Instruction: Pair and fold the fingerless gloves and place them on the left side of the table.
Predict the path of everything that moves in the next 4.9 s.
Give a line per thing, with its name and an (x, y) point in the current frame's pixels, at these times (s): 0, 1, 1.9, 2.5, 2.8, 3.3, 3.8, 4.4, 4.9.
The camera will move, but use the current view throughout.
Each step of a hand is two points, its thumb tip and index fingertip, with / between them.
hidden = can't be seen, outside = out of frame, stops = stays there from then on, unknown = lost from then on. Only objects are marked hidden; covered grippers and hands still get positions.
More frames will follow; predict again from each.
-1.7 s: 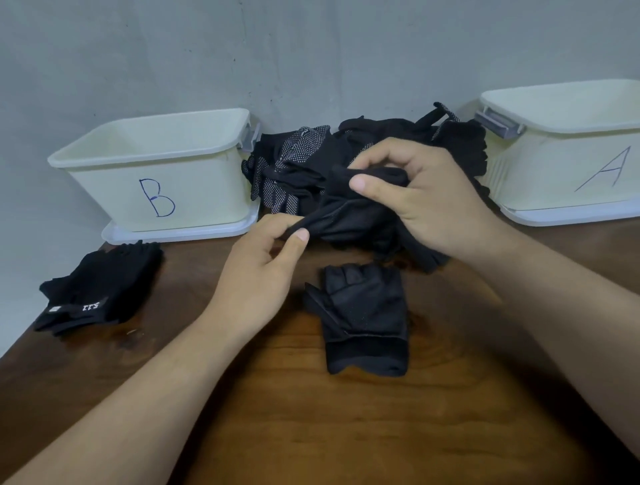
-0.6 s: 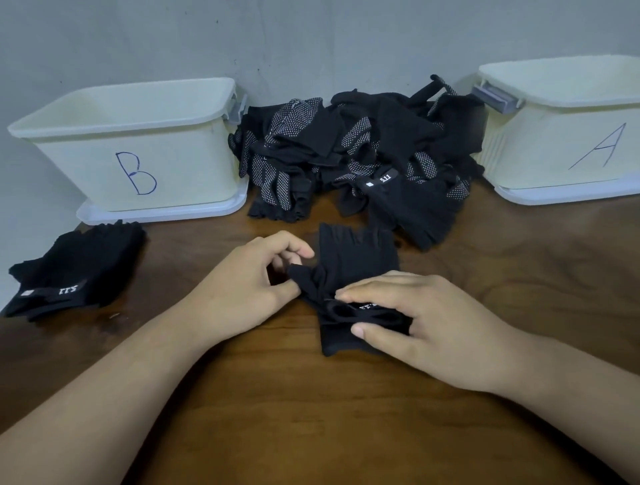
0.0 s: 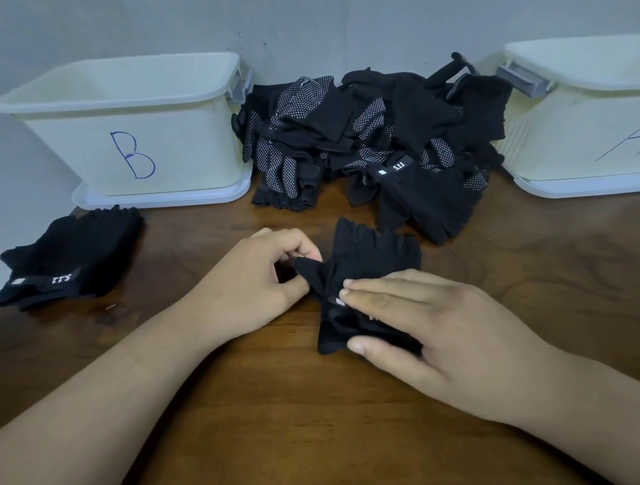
black fingerless glove with 5.11 strap: (362, 268) (376, 282) (365, 305) (373, 296) (379, 309) (375, 310) (384, 300) (396, 285) (370, 246)
black fingerless glove: (334, 340) (334, 340) (334, 340) (334, 340) (334, 340) (390, 393) (400, 396) (419, 385) (393, 342)
left hand: (311, 279)/(321, 273) (370, 289)/(378, 243) (363, 326)/(377, 285) (360, 341)/(367, 333) (369, 309)/(356, 341) (379, 350)/(377, 260) (362, 292)/(360, 226) (364, 305)/(385, 258) (358, 292)/(358, 198)
right hand: (355, 336)/(339, 294) (362, 328)/(347, 306) (380, 318)/(368, 249) (381, 307)/(371, 243) (384, 286)/(370, 247) (386, 274)/(402, 267) (406, 254)/(401, 221) (411, 251)/(429, 165) (390, 288)/(382, 204)

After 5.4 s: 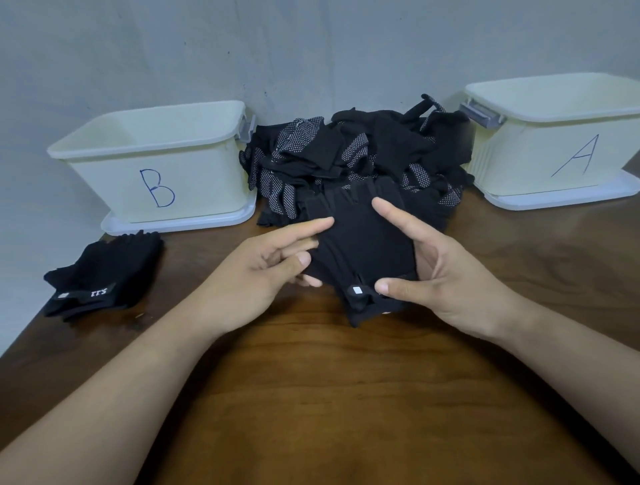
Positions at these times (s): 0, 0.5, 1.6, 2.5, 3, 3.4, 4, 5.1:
black fingerless glove with 5.11 strap: (360, 245) (281, 212) (96, 250) (105, 255) (138, 248) (142, 247) (136, 254) (137, 258)
black fingerless glove: (365, 316) (264, 277) (67, 290) hidden hidden hidden hidden hidden
left hand: (307, 256)/(326, 218) (257, 234)/(257, 165) (50, 262)/(72, 222) (57, 262)/(84, 221) (146, 248)/(139, 227) (134, 247)/(142, 223) (121, 240)/(122, 249) (121, 240)/(125, 246)
right hand: (378, 292)/(372, 210) (294, 262)/(297, 172) (93, 259)/(116, 215) (117, 248)/(122, 241) (185, 232)/(170, 227) (178, 231)/(168, 230) (173, 234)/(167, 232) (157, 246)/(152, 234)

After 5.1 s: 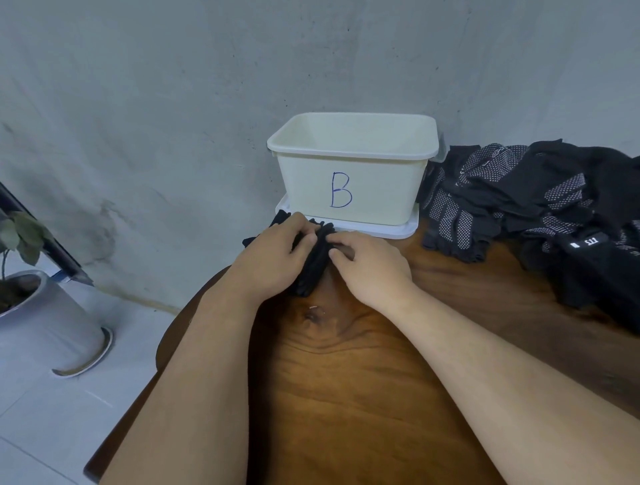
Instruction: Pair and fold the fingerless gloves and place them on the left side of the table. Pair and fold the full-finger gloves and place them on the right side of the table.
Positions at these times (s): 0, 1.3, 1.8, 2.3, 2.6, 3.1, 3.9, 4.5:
black fingerless glove with 5.11 strap: (314, 252) (291, 243) stops
white-dotted black full-finger glove: (500, 166) (500, 166) (500, 166) (507, 174) (516, 208) (526, 311) (542, 361) (531, 355)
dark gray fingerless glove: hidden hidden hidden hidden (563, 180) (552, 250) (513, 258) (513, 258)
left hand: (311, 233)/(312, 239) (439, 279)/(437, 282) (514, 212)/(513, 208) (515, 202)/(519, 194) (512, 252)/(517, 244) (519, 296)/(525, 287) (467, 281)/(475, 263) (521, 340)/(520, 320)
right hand: (335, 245)/(328, 232) (560, 316)/(539, 299) (547, 290)/(540, 254) (552, 288)/(543, 256) (571, 283)/(572, 246) (542, 305)/(525, 278) (581, 307)/(549, 311) (548, 313)/(541, 297)

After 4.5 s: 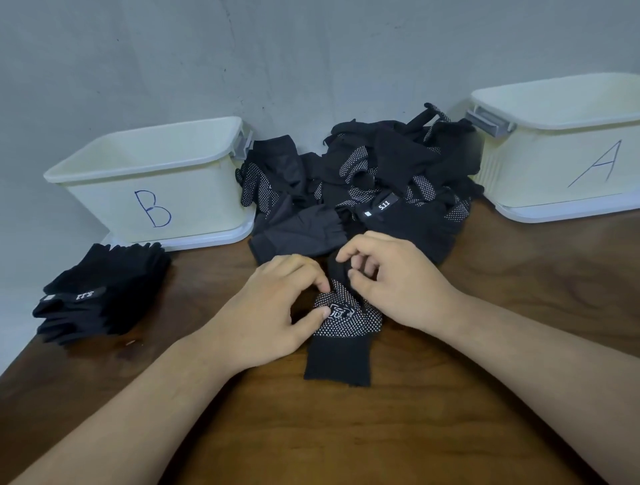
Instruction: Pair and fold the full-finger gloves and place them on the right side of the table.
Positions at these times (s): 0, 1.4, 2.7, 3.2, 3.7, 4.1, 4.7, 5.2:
white-dotted black full-finger glove: (343, 318) (357, 330) (352, 335) stops
white-dotted black full-finger glove: (283, 170) (283, 170) (283, 170) (283, 170) (294, 153) (319, 144) (291, 153) (330, 155)
white-dotted black full-finger glove: (258, 186) (258, 186) (258, 186) (258, 186) (258, 186) (258, 186) (258, 186) (271, 179)
left hand: (327, 308)/(327, 290) (365, 360)/(362, 281) (328, 299)/(331, 261) (289, 270)/(292, 251) stops
right hand: (351, 276)/(339, 264) (393, 342)/(345, 281) (358, 296)/(335, 260) (276, 205)/(269, 193) (328, 151)/(317, 134) (357, 141)/(343, 118) (309, 184)/(295, 178) (307, 177)/(286, 149)

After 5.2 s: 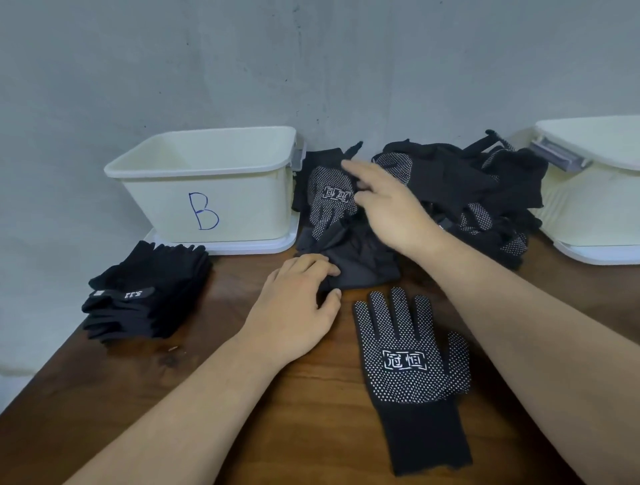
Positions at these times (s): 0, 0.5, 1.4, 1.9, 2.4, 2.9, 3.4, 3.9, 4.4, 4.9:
white-dotted black full-finger glove: (333, 195) (381, 155) (384, 218) stops
white-dotted black full-finger glove: hidden hidden (442, 161) (462, 156) (456, 146) (435, 167) (392, 180) (394, 175) (364, 192) (364, 192)
left hand: (338, 287)/(339, 267) (338, 287)/(339, 267) (335, 289)/(337, 269) (335, 290)/(338, 270) (334, 290)/(338, 269) (335, 290)/(337, 268) (335, 288)/(331, 252) stops
right hand: (363, 195)/(342, 164) (408, 139)/(398, 106) (453, 186)/(445, 171) (483, 153)/(481, 153) (488, 107)/(480, 98) (474, 120)/(460, 108) (440, 170)/(408, 138) (407, 177)/(406, 160) (425, 192)/(400, 190) (370, 198)/(356, 180)

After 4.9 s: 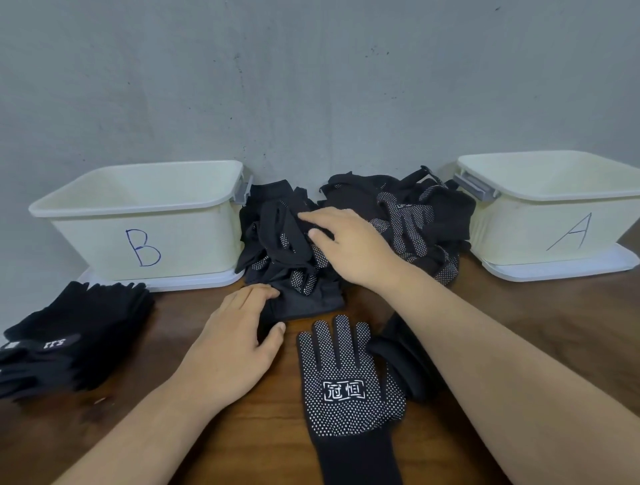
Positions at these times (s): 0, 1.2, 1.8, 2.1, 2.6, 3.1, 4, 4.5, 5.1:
white-dotted black full-finger glove: (287, 232) (305, 218) (284, 219) stops
white-dotted black full-finger glove: hidden hidden (369, 236) (371, 233) (345, 255) (348, 302) (276, 192) stops
white-dotted black full-finger glove: hidden hidden hidden hidden hidden hidden (363, 206) (376, 192) (351, 233)
right hand: (312, 229)/(300, 212) (330, 202)/(318, 181) (381, 220)/(374, 195) (381, 214)/(382, 197) (376, 177)/(364, 166) (333, 281)/(335, 277) (399, 210)/(391, 199) (404, 152)/(406, 161) (335, 168)/(339, 171)

